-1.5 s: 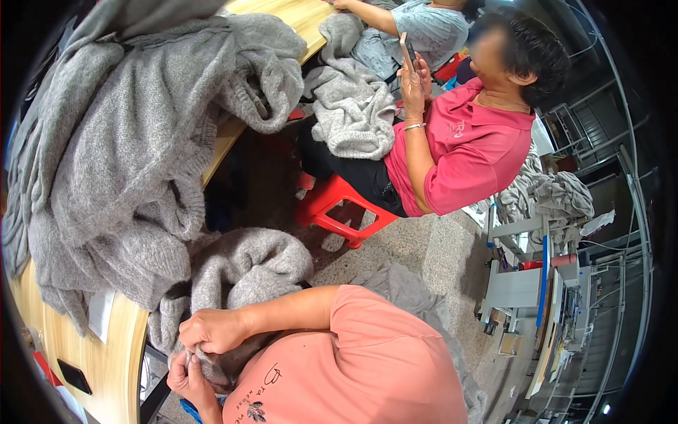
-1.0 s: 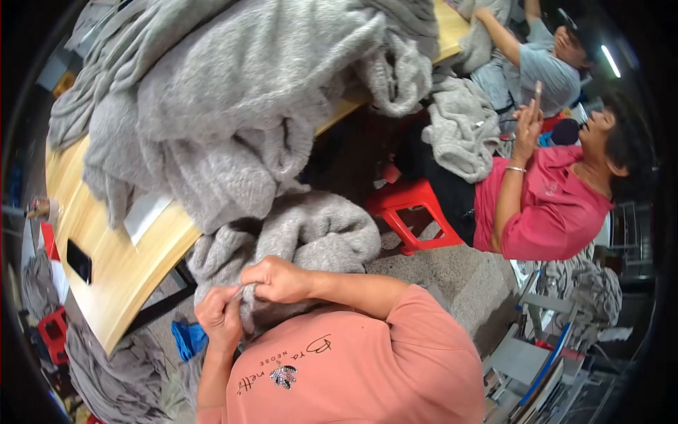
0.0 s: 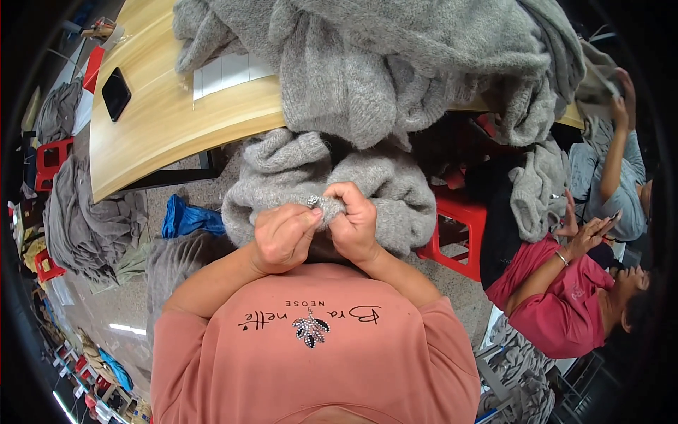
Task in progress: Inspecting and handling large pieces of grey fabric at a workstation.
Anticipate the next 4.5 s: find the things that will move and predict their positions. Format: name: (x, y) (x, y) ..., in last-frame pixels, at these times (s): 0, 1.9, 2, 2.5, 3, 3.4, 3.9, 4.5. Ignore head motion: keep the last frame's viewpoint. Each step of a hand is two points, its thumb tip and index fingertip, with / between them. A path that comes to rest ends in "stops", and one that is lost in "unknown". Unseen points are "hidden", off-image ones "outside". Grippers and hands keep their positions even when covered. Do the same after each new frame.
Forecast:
grey knit sweater: (334, 191) hidden hidden (167, 392) outside outside hidden hidden
right hand: (328, 209)/(324, 201) (378, 141)/(387, 133) (379, 139)/(389, 135) (386, 139)/(397, 137) (384, 139)/(395, 138) (380, 137)/(391, 135) (380, 165)/(388, 155) (386, 183)/(396, 166)

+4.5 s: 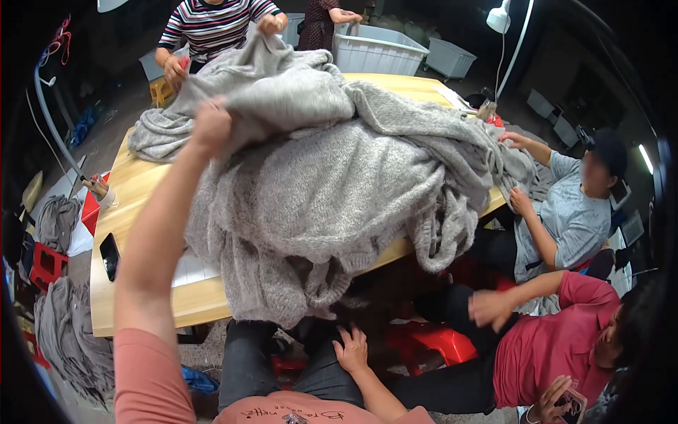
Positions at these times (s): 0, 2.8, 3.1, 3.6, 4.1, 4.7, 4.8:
grey knit sweater: (278, 98) (305, 354) (300, 344) (230, 386) (286, 366) stops
left hand: (227, 114)/(243, 105) (245, 349)/(242, 330) (253, 371)/(246, 349) (117, 323)/(114, 307) (222, 360)/(222, 363) (261, 396)/(260, 394) (244, 392)/(243, 388)
right hand: (335, 343)/(340, 327) (352, 367)/(364, 340) (341, 362)/(349, 334) (372, 417)/(363, 409) (365, 372)/(362, 350) (379, 359)/(381, 340) (380, 354)/(382, 341)

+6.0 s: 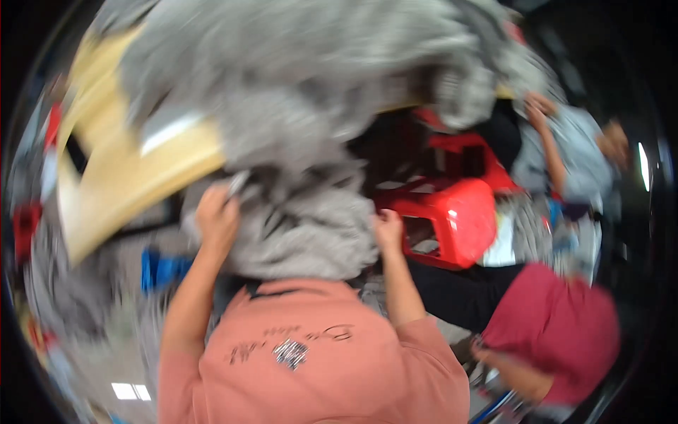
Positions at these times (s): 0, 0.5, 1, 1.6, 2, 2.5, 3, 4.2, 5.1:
grey knit sweater: (297, 223) (333, 216) (328, 216) (302, 221) (304, 227) (307, 225) (300, 232) (313, 204) (308, 201)
left hand: (232, 199)/(233, 191) (248, 218)/(246, 221) (244, 228)/(249, 218) (254, 231)/(254, 227) (250, 233)/(251, 225) (237, 232)/(237, 219) (213, 198)/(217, 193) (237, 214)/(239, 220) (231, 231)/(239, 224)
right hand: (372, 215)/(380, 211) (269, 229)/(270, 224) (269, 235)/(275, 232) (333, 205)/(347, 197) (347, 209)/(355, 201) (360, 207)/(363, 204) (353, 215)/(355, 208) (259, 242)/(269, 240) (263, 231)/(263, 225)

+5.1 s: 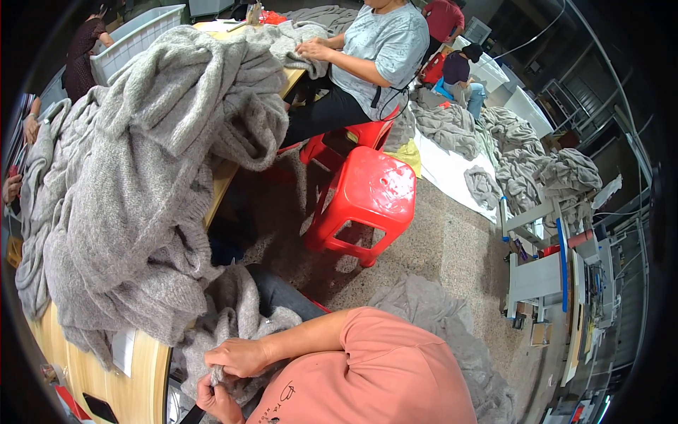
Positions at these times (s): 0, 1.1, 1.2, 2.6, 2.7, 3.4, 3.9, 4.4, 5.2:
grey knit sweater: (233, 323) (219, 365) (221, 365) (233, 326) (235, 321) (235, 322) (233, 327) (229, 324) (228, 321)
left hand: (216, 383)/(214, 375) (188, 392)/(183, 385) (188, 389)/(186, 385) (227, 368)/(226, 369) (220, 369)/(219, 368) (223, 368)/(222, 367) (207, 369)/(207, 364) (206, 366)/(207, 365) (213, 364)/(215, 361)
right hand: (227, 368)/(222, 365) (221, 314)/(215, 314) (223, 316)/(217, 316) (225, 368)/(226, 363) (221, 367)/(224, 362) (220, 363)/(223, 357) (253, 342)/(248, 339) (239, 344)/(236, 341) (232, 367)/(234, 362)

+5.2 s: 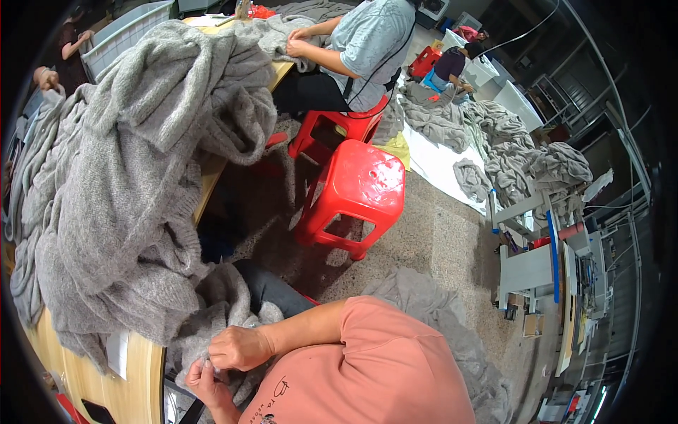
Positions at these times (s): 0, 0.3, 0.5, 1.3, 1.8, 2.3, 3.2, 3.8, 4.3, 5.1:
grey knit sweater: (220, 318) (220, 318) (221, 318) (223, 322) (226, 321) (220, 356) (214, 345) (230, 334) (225, 319) (222, 318)
left hand: (207, 363)/(209, 360) (210, 364)/(208, 360) (213, 368)/(212, 363) (217, 374)/(218, 369) (214, 369)/(214, 366) (212, 368)/(211, 364) (226, 370)/(225, 368) (200, 362)/(195, 354) (209, 360)/(213, 358) (210, 364)/(210, 361)
right hand: (226, 365)/(228, 360) (219, 365)/(219, 359) (222, 364)/(218, 359) (229, 366)/(230, 361) (223, 360)/(221, 355) (235, 330)/(221, 326) (227, 360)/(222, 358) (233, 321)/(224, 319) (230, 374)/(229, 369) (219, 361)/(214, 355)

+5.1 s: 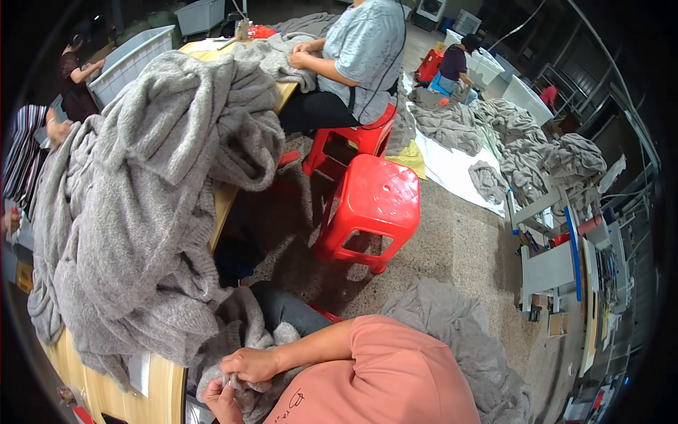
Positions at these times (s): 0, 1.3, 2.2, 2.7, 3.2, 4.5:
grey knit sweater: (242, 339) (234, 370) (235, 373) (227, 377) stops
left hand: (230, 383)/(230, 380) (238, 376)/(238, 375) (229, 370)/(229, 368) (239, 387)/(235, 384) (212, 397)/(206, 391) (246, 383)/(247, 381)
right hand: (238, 380)/(233, 375) (250, 367)/(251, 366) (237, 361)/(236, 362) (246, 370)/(239, 370) (248, 357)/(241, 359) (241, 381)/(240, 379)

